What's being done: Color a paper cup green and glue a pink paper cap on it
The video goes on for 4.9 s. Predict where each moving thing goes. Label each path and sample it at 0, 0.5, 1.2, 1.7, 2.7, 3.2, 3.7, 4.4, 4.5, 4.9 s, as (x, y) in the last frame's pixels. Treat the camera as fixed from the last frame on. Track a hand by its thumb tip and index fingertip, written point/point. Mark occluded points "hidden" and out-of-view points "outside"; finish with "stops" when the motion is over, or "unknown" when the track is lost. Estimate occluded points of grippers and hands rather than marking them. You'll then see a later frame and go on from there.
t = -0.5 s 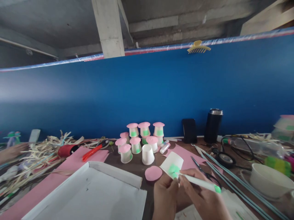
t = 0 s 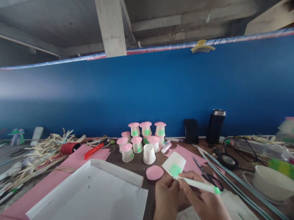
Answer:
white marker with green end: (197, 184) (199, 183) (201, 180) (200, 186) (201, 185) (199, 186) (201, 185) (196, 185) (197, 184) (195, 182)
left hand: (183, 175)/(184, 178) (182, 176)/(183, 180) (182, 177)/(183, 185) (180, 177)/(182, 184) stops

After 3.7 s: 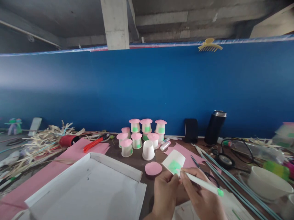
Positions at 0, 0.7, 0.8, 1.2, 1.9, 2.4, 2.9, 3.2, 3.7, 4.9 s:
white marker with green end: (201, 182) (196, 182) (197, 181) (195, 179) (196, 167) (191, 167) (192, 168) (206, 166) (209, 177) (200, 186)
left hand: (182, 172)/(182, 180) (180, 173)/(181, 180) (180, 173)/(181, 180) (180, 172)/(181, 179) (179, 171)/(179, 175) (176, 171)/(176, 177) (177, 172)/(177, 178) (178, 172)/(179, 178) (178, 172)/(179, 179) (177, 168)/(182, 175)
right hand: (184, 176)/(182, 173) (181, 178)/(179, 175) (180, 178)/(179, 175) (181, 177)/(179, 174) (189, 164)/(189, 173) (189, 161)/(189, 175) (187, 163)/(188, 178) (191, 164)/(193, 173) (193, 168)/(189, 170) (184, 176)/(183, 173)

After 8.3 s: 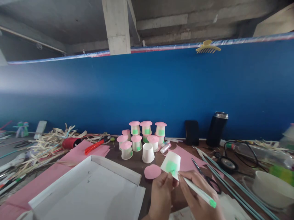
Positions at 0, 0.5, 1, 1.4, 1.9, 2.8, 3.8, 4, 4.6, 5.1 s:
white marker with green end: (195, 189) (196, 189) (198, 189) (198, 188) (198, 189) (197, 188) (198, 185) (200, 186) (204, 188) (199, 184)
left hand: (173, 170)/(176, 184) (172, 171)/(175, 183) (173, 171)/(176, 184) (175, 171)/(177, 184) (174, 171)/(177, 183) (173, 172)/(177, 183) (172, 172)/(177, 183) (173, 172)/(178, 184) (169, 170)/(171, 174) (172, 170)/(172, 173)
right hand: (182, 181)/(179, 178) (181, 181)/(179, 179) (183, 180)/(181, 176) (183, 179)/(180, 177) (183, 179)/(180, 175) (183, 180)/(181, 176) (184, 177)/(181, 172) (184, 178)/(181, 172) (188, 179)/(187, 172) (185, 176)/(183, 172)

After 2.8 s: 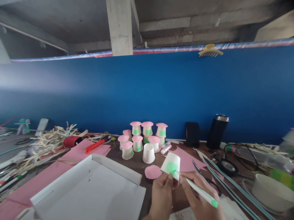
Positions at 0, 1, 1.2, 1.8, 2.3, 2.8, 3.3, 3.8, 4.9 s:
white marker with green end: (198, 189) (199, 186) (200, 187) (204, 189) (199, 185) (198, 185) (195, 185) stops
left hand: (174, 172)/(177, 184) (173, 173)/(178, 184) (173, 173)/(178, 184) (170, 171)/(171, 174) (172, 171)/(172, 174) (173, 171)/(176, 176) stops
right hand: (184, 180)/(181, 177) (185, 178)/(182, 173) (184, 178)/(182, 173) (189, 180)/(187, 172) (185, 177)/(184, 172) (185, 177)/(183, 173) (183, 177)/(180, 174) stops

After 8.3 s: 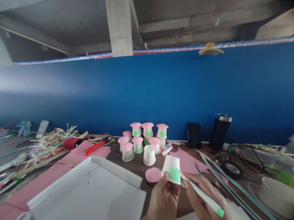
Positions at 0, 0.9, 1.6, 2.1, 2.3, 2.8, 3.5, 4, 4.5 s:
white marker with green end: (201, 193) (203, 194) (202, 194) (196, 194) (194, 193) (195, 192) (194, 192) (194, 193) (207, 193)
left hand: (166, 172)/(168, 171) (169, 174)/(170, 173) (169, 174)/(172, 174) (168, 173)/(170, 175) (168, 174)/(170, 175) (168, 173)/(171, 175) (169, 174)/(171, 176) (169, 174)/(172, 177) (168, 174)/(171, 174)
right hand: (188, 185)/(184, 176) (188, 186)/(185, 178) (187, 187)/(184, 179) (183, 188)/(180, 183) (183, 189)/(179, 184) (182, 187)/(178, 181) (182, 187)/(179, 183) (181, 187)/(179, 185) (189, 185)/(186, 179)

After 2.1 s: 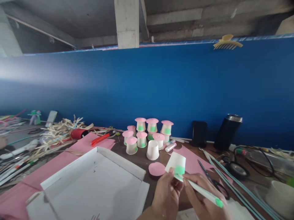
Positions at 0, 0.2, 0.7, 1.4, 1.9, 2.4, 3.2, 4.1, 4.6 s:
white paper cup with green patch: (176, 166) (176, 166) (175, 167) (177, 167) (177, 168) (177, 168) (178, 170) stops
white marker with green end: (200, 190) (198, 189) (199, 188) (198, 188) (198, 189) (212, 190) (206, 186) (213, 187) (209, 185)
right hand: (187, 183)/(184, 178) (187, 184)/(183, 179) (186, 182)/(182, 176) (186, 182)/(183, 179) (185, 183)/(182, 180) (193, 181)/(191, 175) (190, 179)/(188, 177) (194, 178)/(191, 174) (191, 177)/(190, 175)

